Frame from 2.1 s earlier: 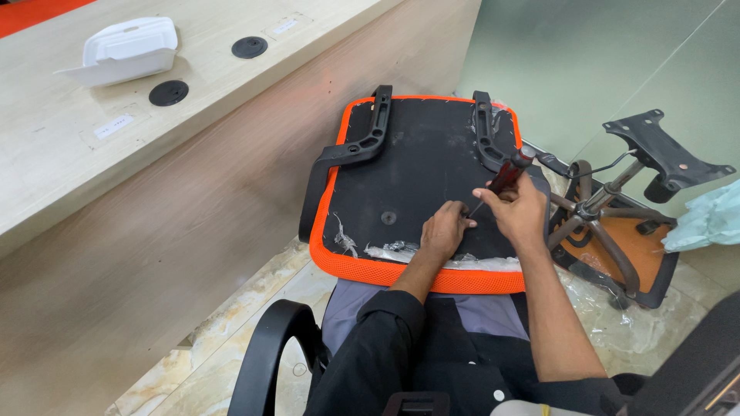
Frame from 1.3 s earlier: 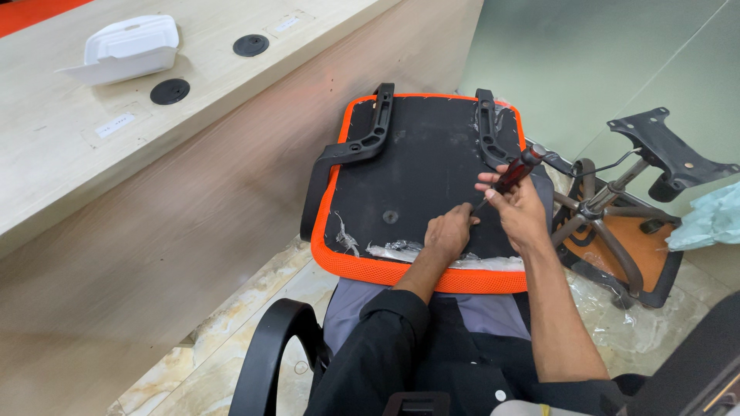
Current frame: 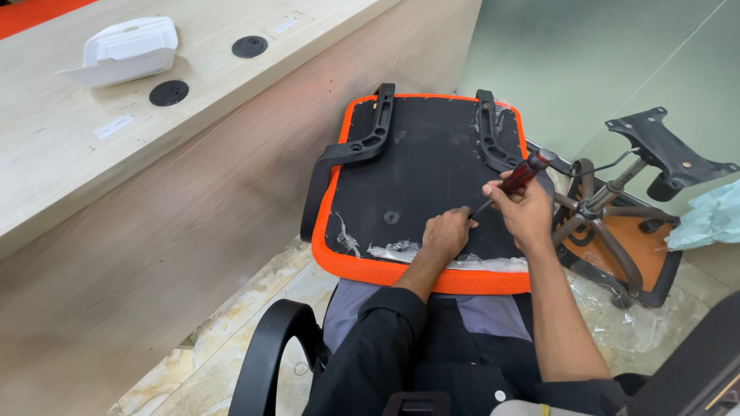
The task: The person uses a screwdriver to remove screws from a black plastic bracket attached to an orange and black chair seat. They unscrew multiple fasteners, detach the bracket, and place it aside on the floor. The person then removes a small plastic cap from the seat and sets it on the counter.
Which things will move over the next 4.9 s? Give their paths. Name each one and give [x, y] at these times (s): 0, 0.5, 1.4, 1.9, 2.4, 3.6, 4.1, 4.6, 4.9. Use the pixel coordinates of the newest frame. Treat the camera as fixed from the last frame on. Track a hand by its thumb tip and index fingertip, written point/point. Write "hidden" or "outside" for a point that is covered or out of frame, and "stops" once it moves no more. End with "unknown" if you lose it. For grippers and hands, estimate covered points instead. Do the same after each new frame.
red-handled screwdriver: [509, 185] [505, 187] [507, 176] [473, 189] [472, 189] [459, 191] [455, 193] stops
small metal screw: hidden hidden [474, 219] [479, 234] stops
left hand: [477, 222]/[467, 220] [476, 224]/[471, 217] [477, 224]/[470, 216] [451, 215]/[446, 207] [419, 198]/[416, 190] [433, 219]/[432, 217] [433, 228]/[428, 220] [430, 230]/[428, 227] [440, 237]/[434, 233]
right hand: [489, 188]/[503, 175] [485, 195]/[489, 179] [488, 191]/[506, 177] [467, 202]/[473, 193] [460, 195]/[461, 190] [445, 201]/[453, 190] [441, 202]/[448, 192] stops

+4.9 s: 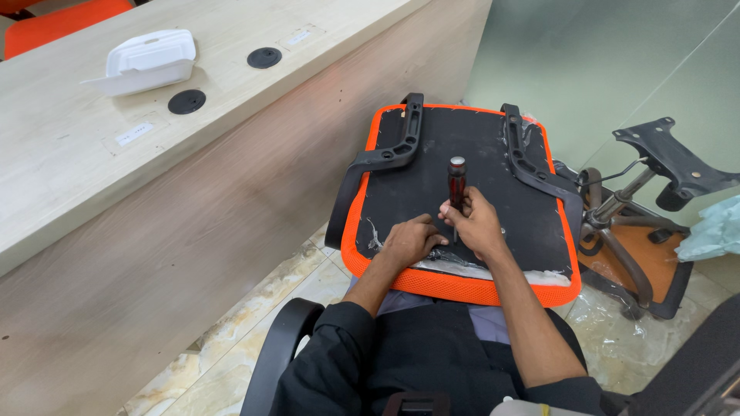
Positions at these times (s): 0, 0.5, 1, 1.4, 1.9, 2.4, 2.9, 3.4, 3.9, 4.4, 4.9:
red-handled screwdriver: [457, 196] [455, 196] [447, 192] [462, 183] [473, 185] [471, 186] [467, 189] [460, 186] [467, 191] stops
left hand: [445, 240]/[439, 237] [436, 232]/[427, 230] [437, 226]/[435, 222] [433, 225]/[440, 219] [439, 230]/[434, 222] stops
right hand: [443, 207]/[449, 198] [443, 207]/[448, 197] [435, 202]/[443, 190] [448, 189]/[460, 172] [462, 190]/[476, 166] [458, 188]/[474, 172] [447, 192]/[476, 182] [452, 192]/[467, 174] [459, 195]/[467, 173] [449, 192]/[465, 179] [465, 202]/[467, 169]

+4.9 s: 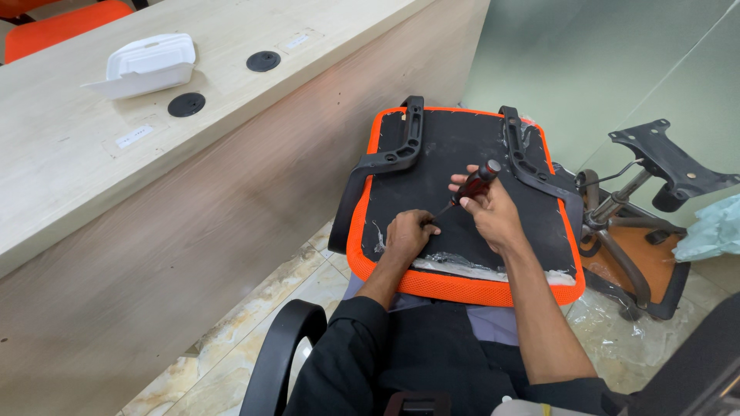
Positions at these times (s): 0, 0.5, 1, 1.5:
right hand: [465, 203]/[467, 170] [448, 197]/[464, 180] [451, 194]/[468, 187] [442, 196]/[465, 198]

